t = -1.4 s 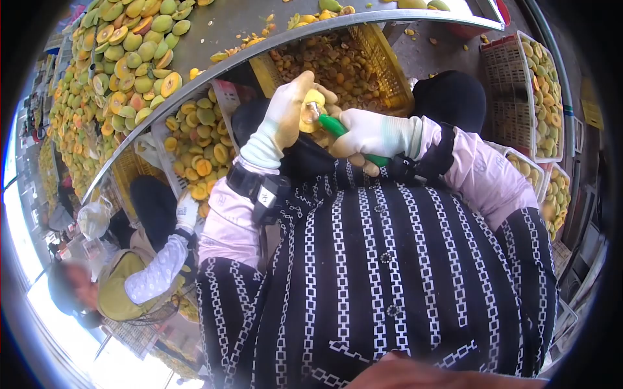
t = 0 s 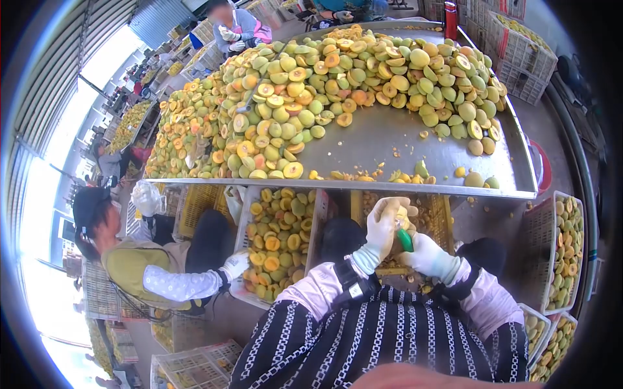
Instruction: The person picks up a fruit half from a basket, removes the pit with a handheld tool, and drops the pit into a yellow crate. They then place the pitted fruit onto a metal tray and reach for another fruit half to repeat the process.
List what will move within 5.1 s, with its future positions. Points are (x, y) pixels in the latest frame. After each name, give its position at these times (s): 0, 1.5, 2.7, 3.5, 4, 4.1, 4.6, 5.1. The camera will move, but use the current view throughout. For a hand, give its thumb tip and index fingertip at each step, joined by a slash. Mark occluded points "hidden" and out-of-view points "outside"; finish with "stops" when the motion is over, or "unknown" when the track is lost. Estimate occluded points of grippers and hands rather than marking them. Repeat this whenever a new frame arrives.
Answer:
green-handled pitting tool: (405, 240) (426, 242) (436, 250) (445, 242) (471, 226) (475, 224) (496, 215) (501, 217)
yellow peach half: (401, 218) (392, 222) (409, 238) (325, 244) hidden hidden hidden hidden
yellow-green peach half: (474, 129) (474, 129) (474, 129) (474, 129) (474, 129) (474, 129) (477, 129) (489, 135)
left hand: (396, 203)/(405, 202) (377, 211)/(396, 206) (415, 251)/(407, 215) (331, 253)/(318, 229) (322, 212)/(315, 203) (366, 178)/(361, 169) (484, 136)/(475, 115) (494, 141)/(486, 126)
right hand: (398, 260)/(401, 260) (417, 244)/(422, 241) (428, 256)/(433, 233) (440, 244)/(441, 234) (468, 219)/(463, 215) (474, 214)/(467, 210) (497, 205)/(487, 204) (503, 208)/(493, 204)

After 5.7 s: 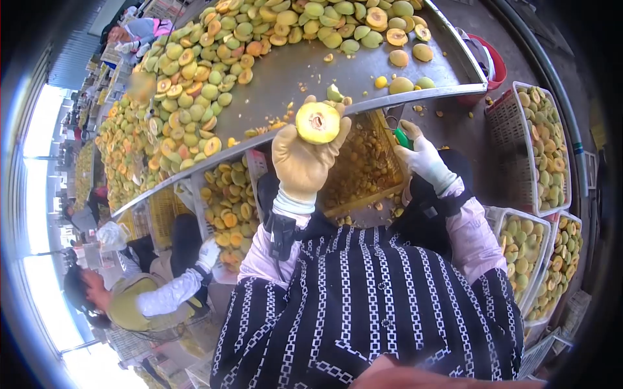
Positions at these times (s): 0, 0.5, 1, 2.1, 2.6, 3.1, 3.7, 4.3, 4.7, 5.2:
green-handled pitting tool: (402, 139) (323, 188) (327, 176) (318, 186) (317, 182) (315, 186) (320, 191) (328, 187) (329, 190) (314, 195)
yellow-green peach half: (317, 123) (289, 175) (283, 172) (290, 175) (287, 170) (285, 173) (294, 182) (296, 176) (293, 184) (286, 183)
left hand: (293, 123)/(314, 100) (260, 165)/(288, 141) (268, 175)/(279, 141) (261, 163)/(303, 150) (270, 157)/(292, 147) (270, 159)/(295, 146) (311, 180)/(288, 153) (278, 162)/(302, 151) (271, 170)/(297, 156) (269, 155)/(297, 156)
right hand: (396, 147)/(398, 125) (326, 200)/(320, 167) (325, 190)/(327, 165) (325, 199)/(307, 170) (318, 196)/(305, 167) (318, 197)/(308, 171) (334, 201)/(311, 174) (333, 198)/(316, 171) (334, 202)/(337, 189) (315, 214)/(320, 194)

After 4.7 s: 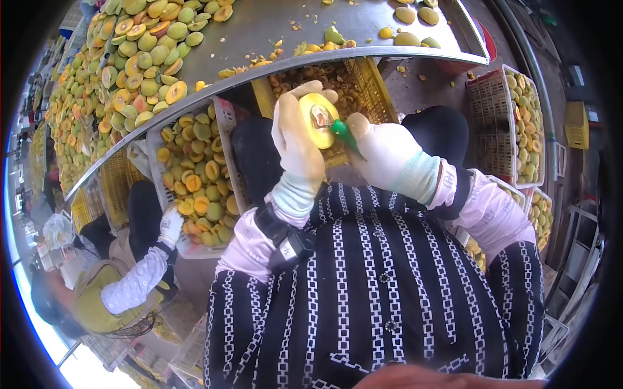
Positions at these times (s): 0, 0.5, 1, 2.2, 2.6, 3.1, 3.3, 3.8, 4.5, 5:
green-handled pitting tool: (346, 135) (327, 140) (323, 141) (313, 145) (319, 155) (347, 150) (339, 148) (326, 144) (349, 123) (372, 106)
yellow-green peach half: (318, 120) (304, 119) (301, 122) (296, 122) (307, 137) (324, 130) (322, 124) (313, 119) (309, 112) (323, 120)
peach pit: hidden hidden hidden hidden hidden hidden hidden hidden (334, 105) (350, 108)
left hand: (284, 100)/(315, 88) (277, 82)/(313, 88) (276, 86)/(308, 93) (268, 98)/(300, 96) (292, 102)/(318, 115) (307, 108)/(334, 115) (304, 108)/(317, 108) (288, 104)/(310, 98) (287, 99)/(311, 99) (297, 108)/(321, 101)
right hand: (350, 150)/(357, 134) (330, 165)/(334, 139) (322, 169)/(327, 149) (317, 170)/(320, 160) (326, 176)/(327, 167) (343, 177)/(349, 177) (332, 171)/(337, 170) (318, 166)/(328, 170) (346, 131)/(356, 125) (369, 113)/(374, 95)

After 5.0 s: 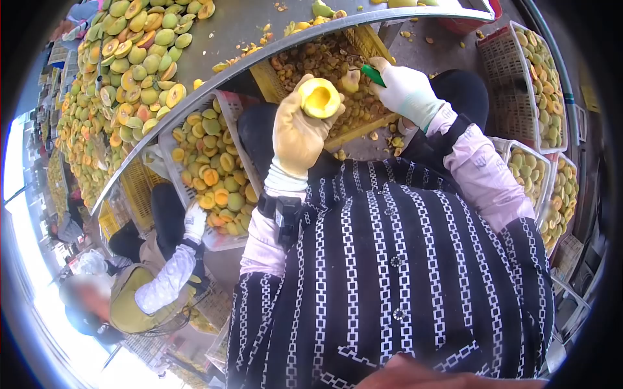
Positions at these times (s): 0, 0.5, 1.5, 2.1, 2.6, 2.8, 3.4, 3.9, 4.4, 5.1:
green-handled pitting tool: (373, 75) (343, 73) (378, 88) (376, 95) (373, 76) (377, 76) (385, 62) (378, 77) (329, 101) (318, 120)
yellow-green peach half: (319, 98) (335, 99) (246, 135) (241, 209) hidden hidden hidden hidden (244, 208) (244, 208)
small orange peach half: hidden hidden hidden hidden hidden hidden outside (247, 10) (279, 91) (283, 106)
left hand: (289, 90)/(315, 78) (309, 94)/(329, 77) (246, 132)/(235, 114) (249, 205)/(234, 202) (243, 210)/(233, 199) (204, 126)/(197, 119) outside (219, 13)/outside (237, 79)/(283, 56) (240, 94)/(290, 75)
right hand: (371, 83)/(373, 63) (331, 93)/(328, 72) (374, 95)/(377, 81) (370, 103)/(373, 90) (371, 83)/(377, 78) (378, 82)/(383, 79) (393, 68)/(394, 68) (383, 85)/(373, 69) (348, 118)/(320, 81) (329, 159)/(302, 101)

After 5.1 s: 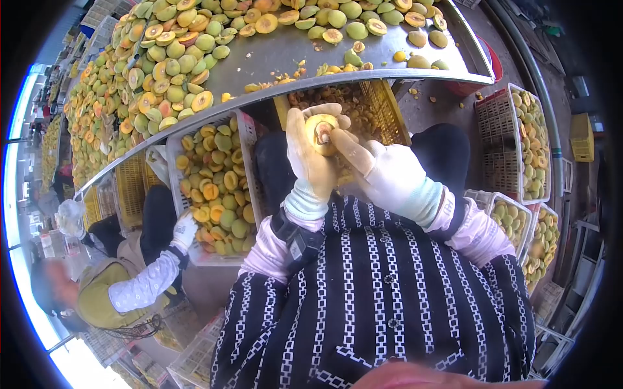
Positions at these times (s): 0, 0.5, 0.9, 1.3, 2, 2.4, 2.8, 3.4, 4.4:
green-handled pitting tool: (349, 151) (344, 146) (346, 152) (348, 146) (369, 130) (376, 125) (382, 146) (394, 173) (391, 141)
small orange peach half: (322, 133) (322, 130) (330, 134) (323, 129) (323, 120) (320, 129) (295, 160) (358, 171) (312, 174)
left hand: (290, 113)/(332, 110) (299, 111)/(323, 104) (314, 111)/(338, 118) (304, 115)/(326, 106) (304, 104)/(325, 104) (298, 122)/(320, 108) (281, 155)/(296, 137) (352, 163)/(362, 162) (301, 171)/(310, 165)
right hand: (349, 185)/(340, 132) (346, 162)/(345, 135) (346, 167)/(353, 151) (344, 162)/(341, 162) (365, 143)/(370, 142) (373, 135)/(374, 133) (379, 157)/(380, 138) (398, 177)/(388, 161) (392, 142)/(389, 128)

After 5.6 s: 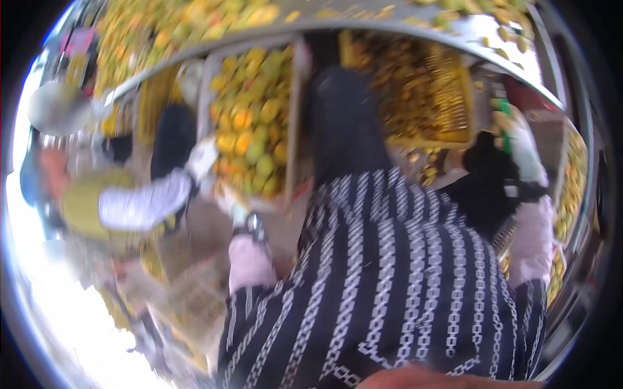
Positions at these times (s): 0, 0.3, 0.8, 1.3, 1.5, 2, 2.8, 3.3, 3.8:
green-handled pitting tool: (503, 115) (505, 108) (532, 101) (521, 107) (517, 108) (490, 132) (471, 129) (453, 122) (443, 137)
yellow peach half with reddish center: hidden hidden outside outside (438, 8) (444, 81) (446, 92) (430, 93) (426, 103)
left hand: (221, 181)/(223, 176) (293, 29)/(290, 24) (468, 1)/outside outside outside (406, 30)/(448, 39) (435, 52)/(455, 63) (403, 51)/(442, 65) (407, 63)/(434, 71)
right hand: (500, 114)/(495, 107) (510, 118)/(502, 111) (539, 111)/(523, 98) (524, 117)/(513, 101) (513, 120)/(510, 95) (489, 160)/(503, 106) (448, 170)/(467, 104) (456, 148)/(463, 104) (443, 160)/(453, 135)

